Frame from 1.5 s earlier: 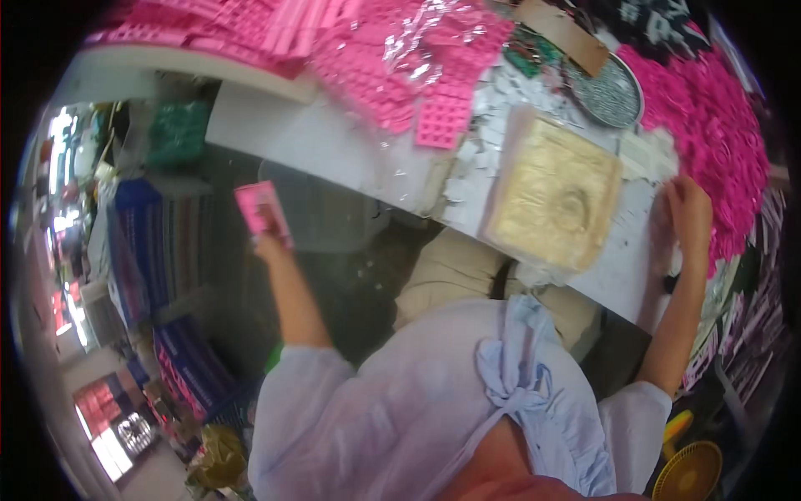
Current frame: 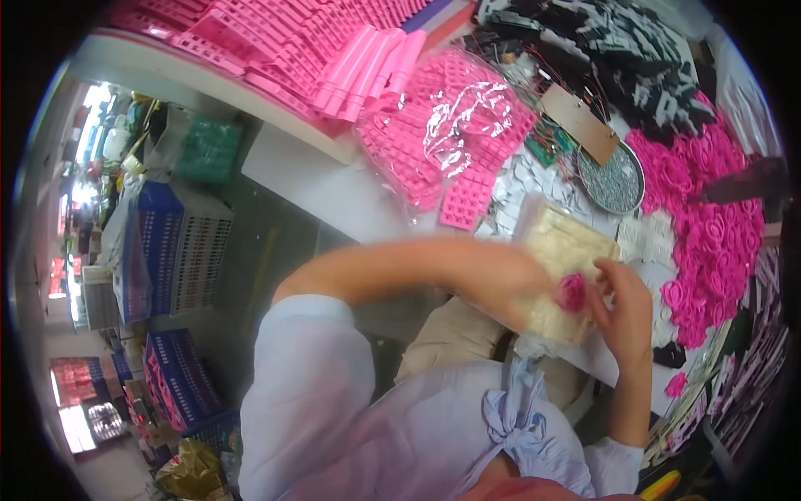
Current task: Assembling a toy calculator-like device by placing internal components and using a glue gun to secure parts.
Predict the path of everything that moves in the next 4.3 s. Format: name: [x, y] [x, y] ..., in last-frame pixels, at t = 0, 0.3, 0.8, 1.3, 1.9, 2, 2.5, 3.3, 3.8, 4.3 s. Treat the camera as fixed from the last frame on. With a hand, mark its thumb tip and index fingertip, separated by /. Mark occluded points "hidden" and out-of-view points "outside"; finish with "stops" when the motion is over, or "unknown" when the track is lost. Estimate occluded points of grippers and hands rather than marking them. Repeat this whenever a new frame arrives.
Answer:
pink plastic toy front panel: hidden hidden [624, 214] [537, 236] [537, 242] [539, 243] [604, 384] [623, 273] [608, 267] [580, 242]
Hello Kitty printed face card: hidden hidden hidden hidden hidden hidden [613, 350] [582, 268] [570, 270] [561, 265]
left hand: [528, 309]/[555, 271] [340, 58]/[322, 71] [552, 309]/[590, 282] [525, 243]/[514, 165] [522, 249]/[521, 181] [528, 251]/[527, 185] [609, 259]/[617, 269] [555, 273]/[539, 193] [558, 293]/[542, 211] [530, 201]/[533, 188]
right hand: [600, 288]/[604, 273] [632, 303]/[636, 293] [623, 265]/[616, 228] [701, 314]/[707, 296] unknown

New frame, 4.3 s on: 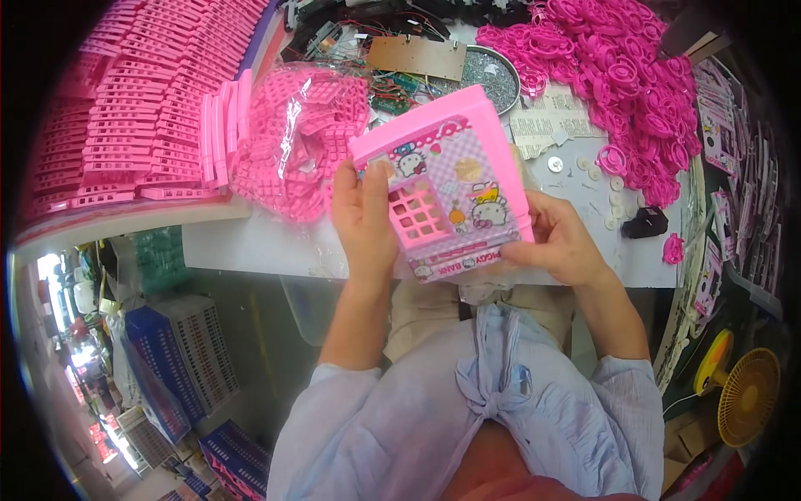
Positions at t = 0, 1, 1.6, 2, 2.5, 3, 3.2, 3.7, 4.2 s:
pink plastic toy front panel: [457, 169] [463, 156] [467, 199] [471, 213] [470, 198] [463, 191] stops
Hello Kitty printed face card: [444, 203] [463, 178] hidden hidden hidden hidden hidden hidden hidden
small white plastic disc: hidden hidden hidden hidden hidden hidden [494, 205] [480, 215] [477, 220]
left hand: [374, 165]/[378, 149] [385, 164]/[389, 156] [423, 260]/[440, 240] [443, 255]/[449, 238] [464, 257]/[481, 223] [485, 222]/[485, 205] [487, 196]/[515, 215] [485, 225]/[481, 219] [481, 242]/[484, 226]
right hand: [506, 254]/[487, 197] [518, 222]/[505, 186] [524, 224]/[507, 179] [528, 247]/[512, 199] [527, 229]/[517, 193] [531, 195]/[518, 164] [498, 215]/[491, 171] [503, 221]/[495, 198] [496, 215]/[495, 209]

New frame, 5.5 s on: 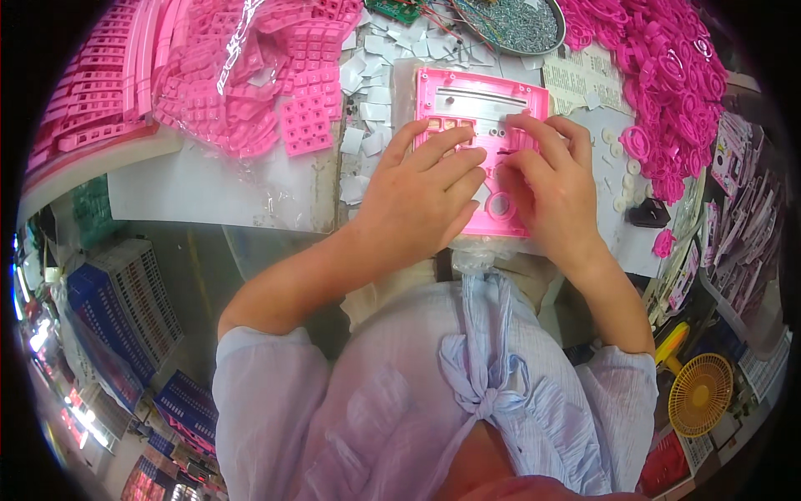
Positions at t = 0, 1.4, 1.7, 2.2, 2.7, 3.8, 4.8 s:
dark gray electric screwdriver: hidden [714, 47] [761, 193] [735, 280] [730, 271] [752, 141] hidden
left hand: [466, 204]/[481, 174] [553, 20]/[541, 16] [536, 139]/[537, 128] [510, 198]/[515, 196] [514, 199]/[512, 186] [310, 109]/[296, 90] [451, 233]/[446, 212]

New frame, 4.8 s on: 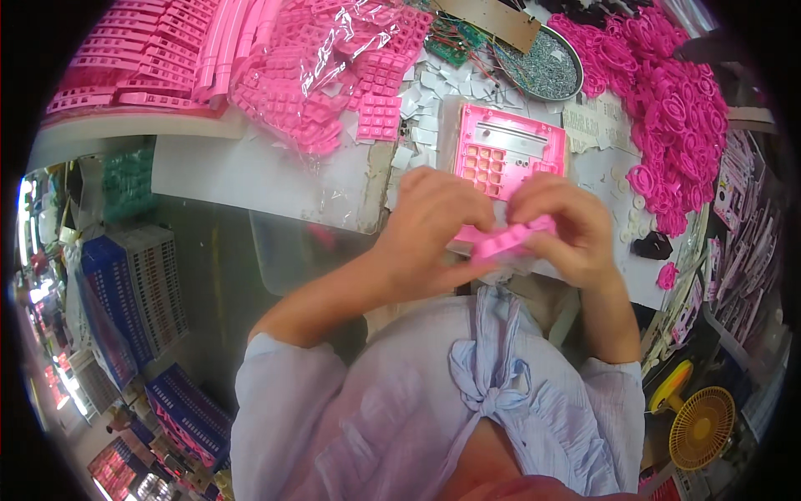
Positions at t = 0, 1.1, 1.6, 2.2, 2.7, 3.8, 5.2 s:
pink plastic toy front panel: [509, 163] [510, 161] [530, 184] stops
pink button keypad: [511, 239] hidden [481, 172] stops
brown and green wired circuit board: [488, 19] [488, 19] outside [476, 2] [434, 119] [405, 116] [542, 222]
left hand: [477, 241]/[476, 218] outside outside outside [450, 129]/[444, 47] [392, 144]/[409, 120] [489, 229]/[518, 239]
right hand: [520, 244]/[517, 214] [478, 256]/[476, 173] [582, 21]/[569, 6] outside [533, 241]/[534, 171] [569, 177]/[557, 160] [544, 222]/[528, 187]

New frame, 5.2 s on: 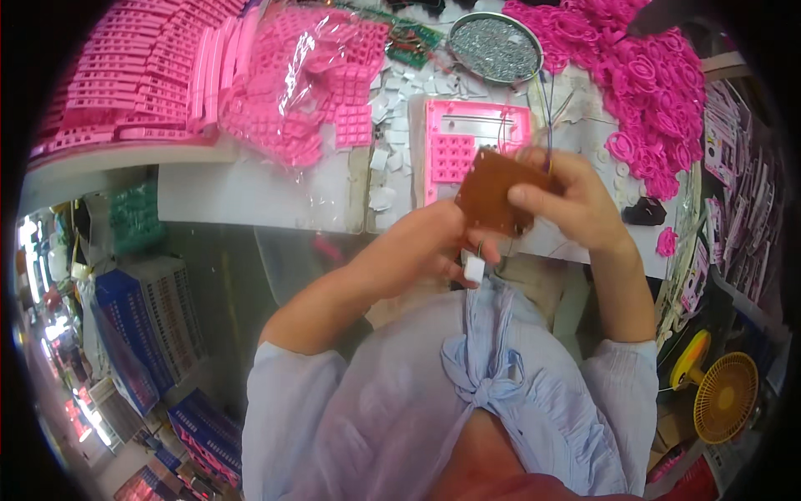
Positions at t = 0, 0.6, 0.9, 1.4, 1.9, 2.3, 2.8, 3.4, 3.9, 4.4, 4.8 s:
dark gray electric screwdriver: [670, 15] [670, 15] [670, 15] [670, 15] [670, 15] [670, 15] [651, 19] [611, 104] [571, 101] [576, 78] [555, 76]
brown and green wired circuit board: [503, 193] [461, 160] [462, 159] [454, 160] [448, 153] [455, 154] stops
left hand: [457, 208]/[493, 218] [444, 286]/[445, 229] [412, 231]/[402, 198] [418, 176]/[417, 168] [449, 216]/[450, 183] [444, 203]/[440, 184] [508, 44]/[504, 45] [480, 184]/[482, 178] [481, 192]/[476, 185] [468, 178]/[456, 171] [462, 187]/[455, 183]
right hand: [512, 196]/[494, 167] [475, 157]/[459, 134] [474, 154]/[463, 131] [468, 151]/[460, 127] [475, 191]/[466, 148] [573, 123]/[574, 88] [631, 9]/outside [594, 151]/[593, 91] [532, 146]/[544, 102] [504, 97]/[515, 79] [482, 107]/[490, 93]

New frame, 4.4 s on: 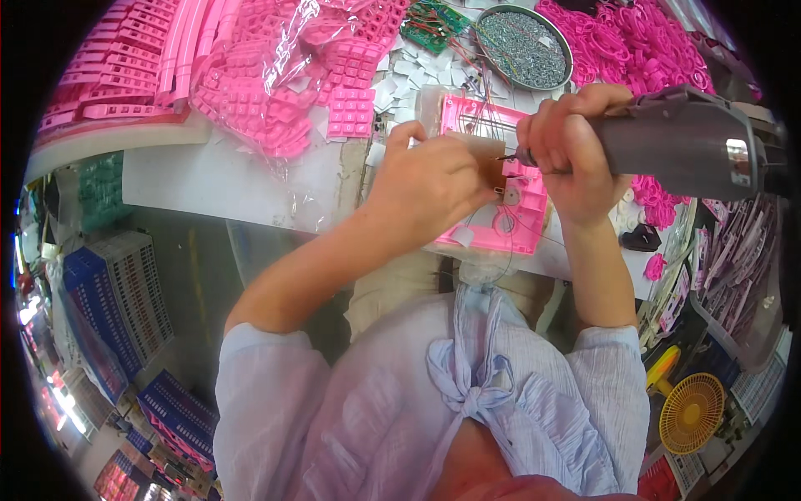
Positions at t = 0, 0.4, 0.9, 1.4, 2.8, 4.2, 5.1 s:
dark gray electric screwdriver: [663, 144] [637, 129] [721, 187] [642, 195] [557, 144] hidden hidden
left hand: [482, 190]/[470, 180] [473, 197]/[465, 192] [511, 186]/[508, 172] [525, 38]/[521, 37] [458, 213]/[455, 190] [425, 185]/[426, 171] [454, 205]/[458, 198]
right hand: [562, 123]/[577, 105] [533, 127]/[544, 112] [641, 189]/[640, 143] [567, 188]/[567, 148] [515, 125]/[532, 104] [460, 190]/[461, 180] [488, 197]/[487, 192]

